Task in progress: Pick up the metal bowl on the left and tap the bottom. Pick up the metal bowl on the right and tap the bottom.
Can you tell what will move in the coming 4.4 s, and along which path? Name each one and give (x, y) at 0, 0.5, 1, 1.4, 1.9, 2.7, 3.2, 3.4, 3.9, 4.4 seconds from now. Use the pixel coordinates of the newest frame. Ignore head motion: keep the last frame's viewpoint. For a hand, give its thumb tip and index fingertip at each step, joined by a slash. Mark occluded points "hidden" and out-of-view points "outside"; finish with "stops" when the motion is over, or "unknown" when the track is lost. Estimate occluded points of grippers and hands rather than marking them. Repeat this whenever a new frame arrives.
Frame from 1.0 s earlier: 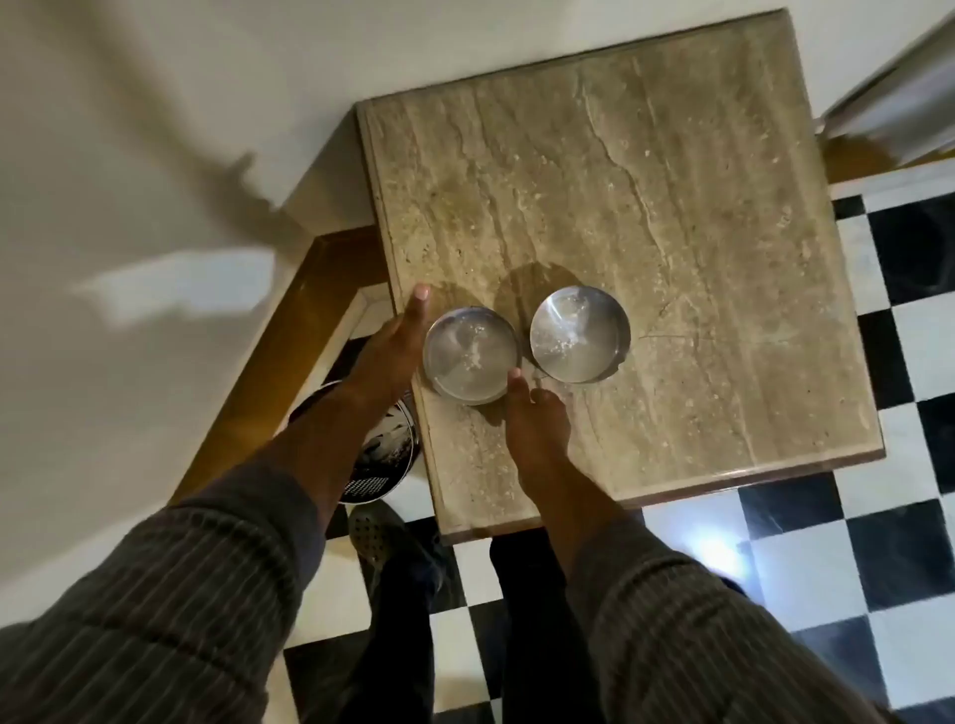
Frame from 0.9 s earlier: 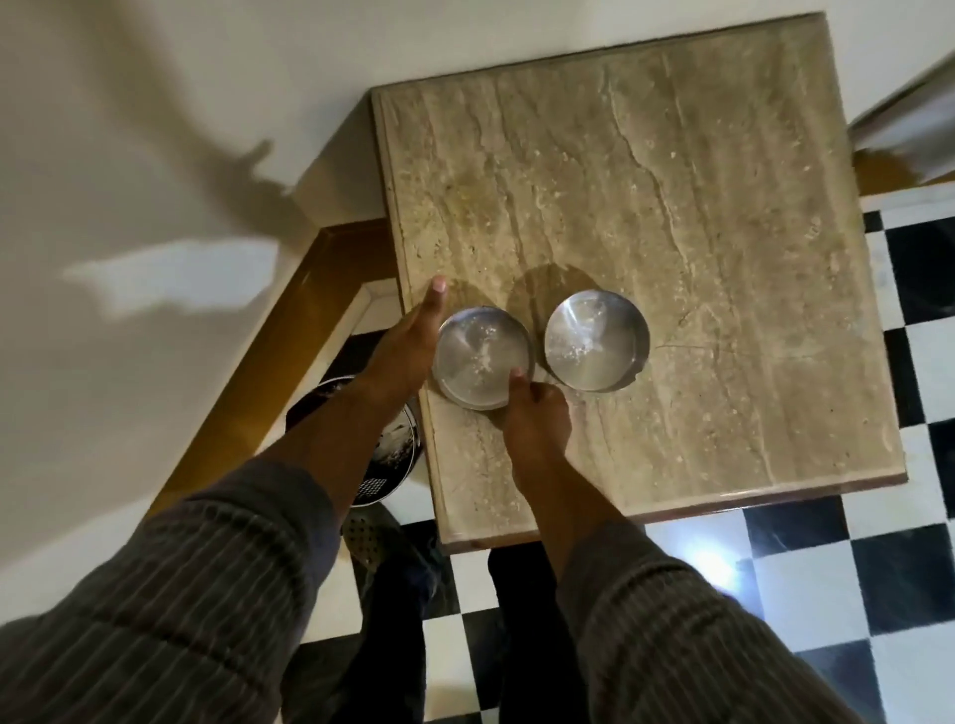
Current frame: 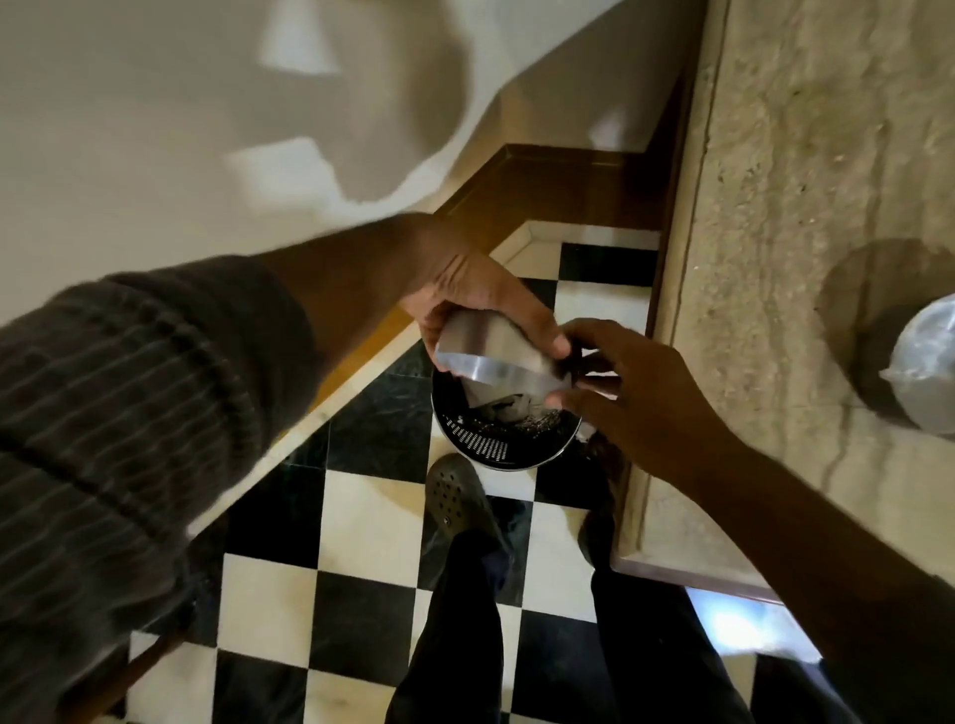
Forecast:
round metal bowl: (500, 354) (492, 399) (536, 395) (521, 386) (538, 380) (800, 363) stops
round metal bowl: (934, 366) (934, 366) (934, 366) (934, 366) (934, 366) (934, 366) (891, 384) (935, 389) (732, 353) (491, 386)
left hand: (566, 371)/(535, 353) (490, 468)/(487, 324) (534, 437)/(526, 315) (490, 359)/(485, 347) (477, 296)/(515, 331) (804, 258)/(767, 303) outside/(946, 335) outside (746, 261)/(759, 280) (516, 322)/(481, 343)
right hand: (543, 398)/(541, 343) (459, 509)/(504, 355) (509, 504)/(517, 368) (534, 414)/(534, 386) (575, 393)/(560, 399) (832, 409)/(796, 415) (950, 435)/(938, 420) outside (808, 382)/(795, 366) (527, 398)/(532, 378)

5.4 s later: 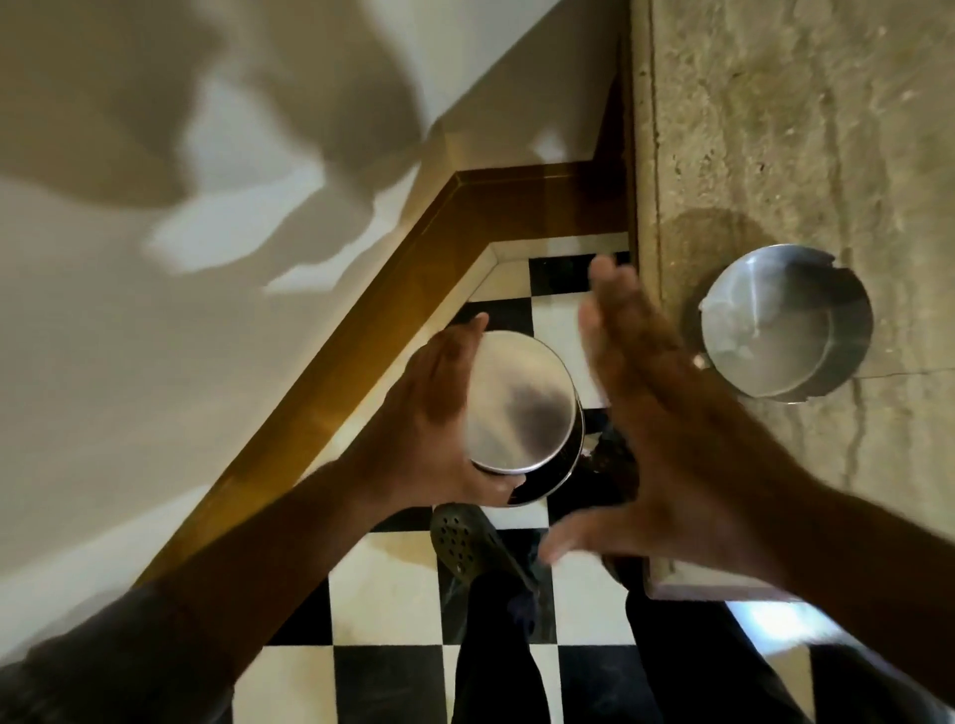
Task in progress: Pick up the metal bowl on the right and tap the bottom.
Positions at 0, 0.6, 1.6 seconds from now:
round metal bowl: (515, 402) (490, 399) (919, 316)
left hand: (522, 496)/(489, 321) (482, 392)/(451, 345) outside
right hand: (536, 532)/(591, 291) (516, 437)/(517, 392) outside

